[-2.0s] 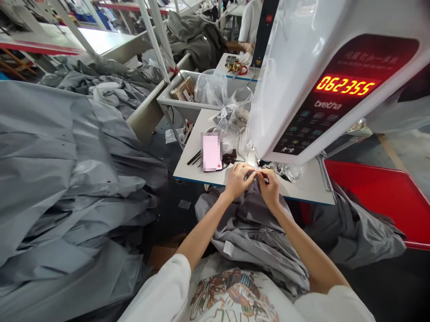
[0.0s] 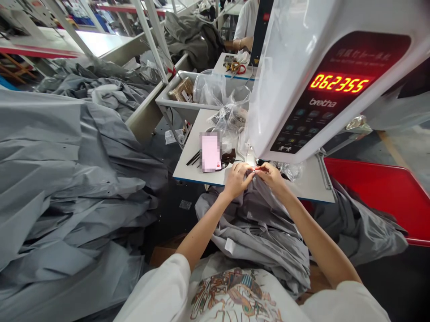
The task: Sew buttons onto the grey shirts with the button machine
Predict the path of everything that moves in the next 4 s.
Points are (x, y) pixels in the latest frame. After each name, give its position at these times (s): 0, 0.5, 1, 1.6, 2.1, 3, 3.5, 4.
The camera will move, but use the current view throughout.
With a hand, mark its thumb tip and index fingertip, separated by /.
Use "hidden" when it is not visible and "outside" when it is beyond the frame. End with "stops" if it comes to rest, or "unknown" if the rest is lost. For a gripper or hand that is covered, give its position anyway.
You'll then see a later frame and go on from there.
right hand: (256, 170)/(256, 170) (274, 163)/(272, 164) (275, 164)/(274, 164) (276, 164)/(276, 166) (276, 164)/(281, 169) (279, 163)/(286, 168) (279, 164)/(288, 169) unknown

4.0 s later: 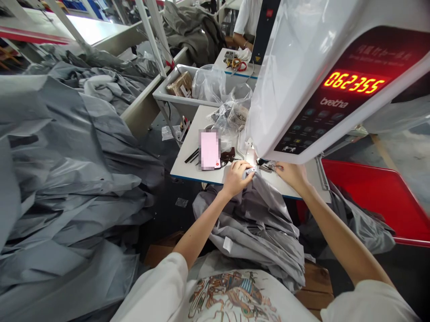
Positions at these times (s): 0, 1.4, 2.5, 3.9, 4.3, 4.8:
grey shirt: (253, 224) (252, 224) (251, 225) (247, 231) (248, 230) (249, 227)

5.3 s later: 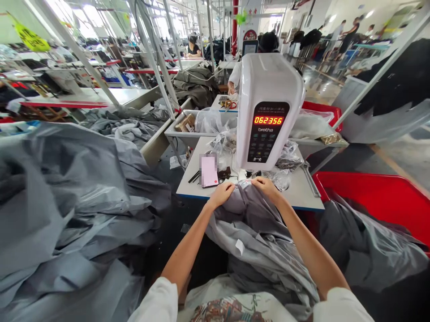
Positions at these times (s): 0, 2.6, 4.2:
grey shirt: (257, 236) (251, 261) (246, 262)
left hand: (235, 187)/(234, 192) (204, 222)/(202, 202) (266, 223)/(253, 238)
right hand: (251, 181)/(254, 187) (291, 264)/(305, 272) (286, 246)/(285, 228)

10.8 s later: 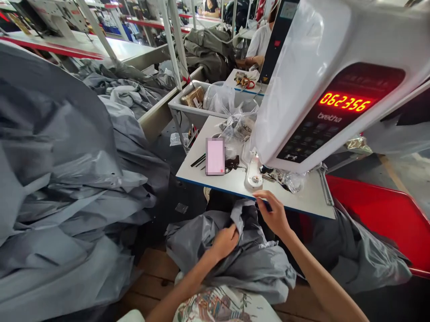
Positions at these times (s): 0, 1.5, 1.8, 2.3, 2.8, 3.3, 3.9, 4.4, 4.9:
grey shirt: (236, 252) (247, 236) (246, 237) (248, 241) stops
left hand: (239, 232)/(243, 233) (252, 173)/(243, 183) (250, 175)/(244, 177) (255, 180)/(257, 177) stops
right hand: (259, 199)/(253, 195) (264, 176)/(268, 184) (262, 177)/(266, 185) (264, 179)/(265, 181) (297, 184)/(292, 181) (294, 182)/(290, 185) (293, 181)/(289, 180) (302, 180)/(298, 182) (298, 182)/(296, 182)

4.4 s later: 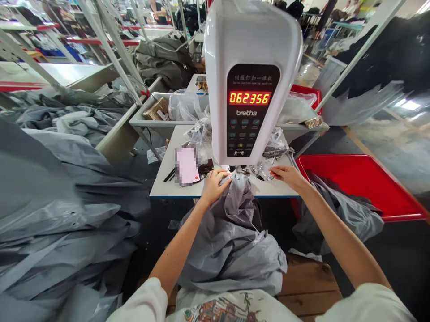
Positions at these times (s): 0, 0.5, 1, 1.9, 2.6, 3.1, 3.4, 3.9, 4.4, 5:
grey shirt: (233, 240) (233, 240) (234, 239) (232, 239) (232, 238) (233, 237) (233, 237) (231, 237) (223, 238) (222, 239)
right hand: (271, 168)/(269, 170) (269, 170)/(268, 171) (263, 169)/(263, 169) (274, 168)/(273, 169) (266, 171)/(262, 171) (264, 172)/(262, 172) (265, 171)/(263, 172) (266, 177)/(264, 179) (230, 174)/(235, 179) (227, 175)/(233, 178)

